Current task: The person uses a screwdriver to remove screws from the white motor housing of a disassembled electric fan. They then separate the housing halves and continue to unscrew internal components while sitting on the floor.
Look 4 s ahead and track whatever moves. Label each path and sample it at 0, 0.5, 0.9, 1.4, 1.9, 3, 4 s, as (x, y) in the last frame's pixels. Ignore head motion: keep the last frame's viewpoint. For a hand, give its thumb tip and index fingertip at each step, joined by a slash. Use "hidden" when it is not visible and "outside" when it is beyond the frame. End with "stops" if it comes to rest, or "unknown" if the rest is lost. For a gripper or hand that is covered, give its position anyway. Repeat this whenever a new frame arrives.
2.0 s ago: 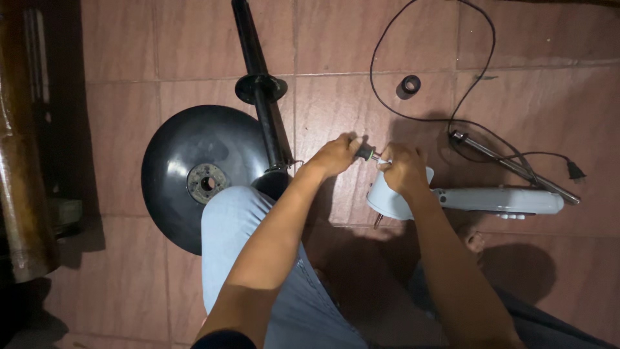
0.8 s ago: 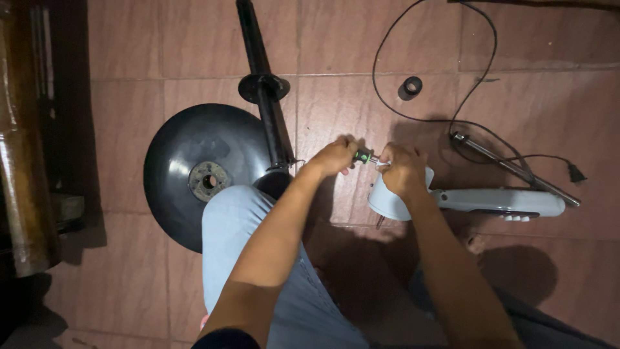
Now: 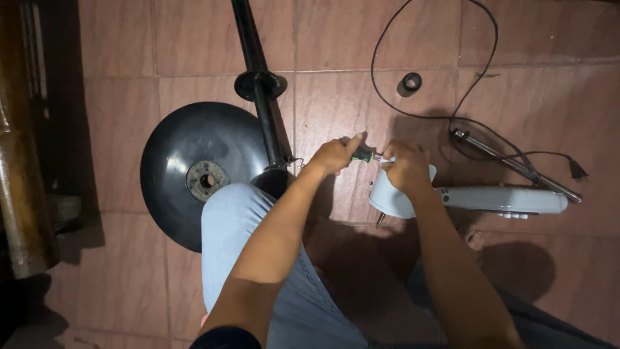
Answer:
left hand: (362, 136)/(354, 155) (365, 140)/(362, 152) (368, 139)/(369, 141) (367, 140)/(364, 155) (366, 139)/(358, 152) (363, 141)/(360, 158) (362, 139)/(358, 159)

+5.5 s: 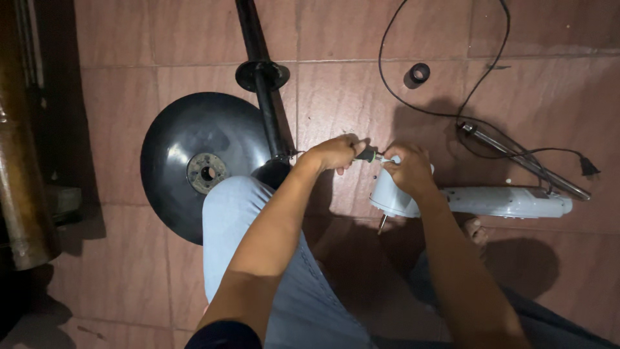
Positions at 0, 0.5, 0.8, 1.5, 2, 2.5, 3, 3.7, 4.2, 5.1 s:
black and green screwdriver: (366, 153) (366, 150) (365, 153) (365, 152) (363, 154) (363, 155) (361, 157) (360, 159) stops
left hand: (365, 143)/(363, 151) (368, 141)/(363, 142) (359, 164)/(367, 143) (364, 153)/(361, 149) (361, 142)/(362, 144) (362, 139)/(360, 154) (357, 153)/(363, 156) (356, 151)/(358, 158) (354, 142)/(351, 161) (353, 149)/(351, 162)

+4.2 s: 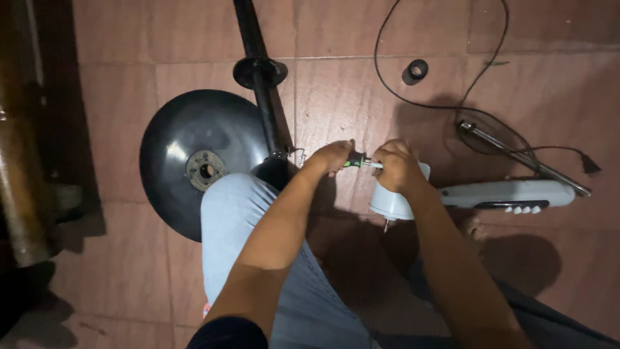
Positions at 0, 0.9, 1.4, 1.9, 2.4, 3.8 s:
black and green screwdriver: (356, 159) (355, 161) (358, 158) (357, 158) (356, 156) (366, 149)
left hand: (352, 140)/(350, 159) (351, 146)/(350, 160) (359, 154)/(360, 159) (357, 145)/(354, 160) (356, 140)/(353, 158) (365, 139)/(362, 138)
right hand: (380, 170)/(376, 161) (379, 169)/(379, 162) (381, 168)/(380, 162) (381, 167)/(379, 164) (384, 157)/(382, 154) (380, 163)/(381, 157)

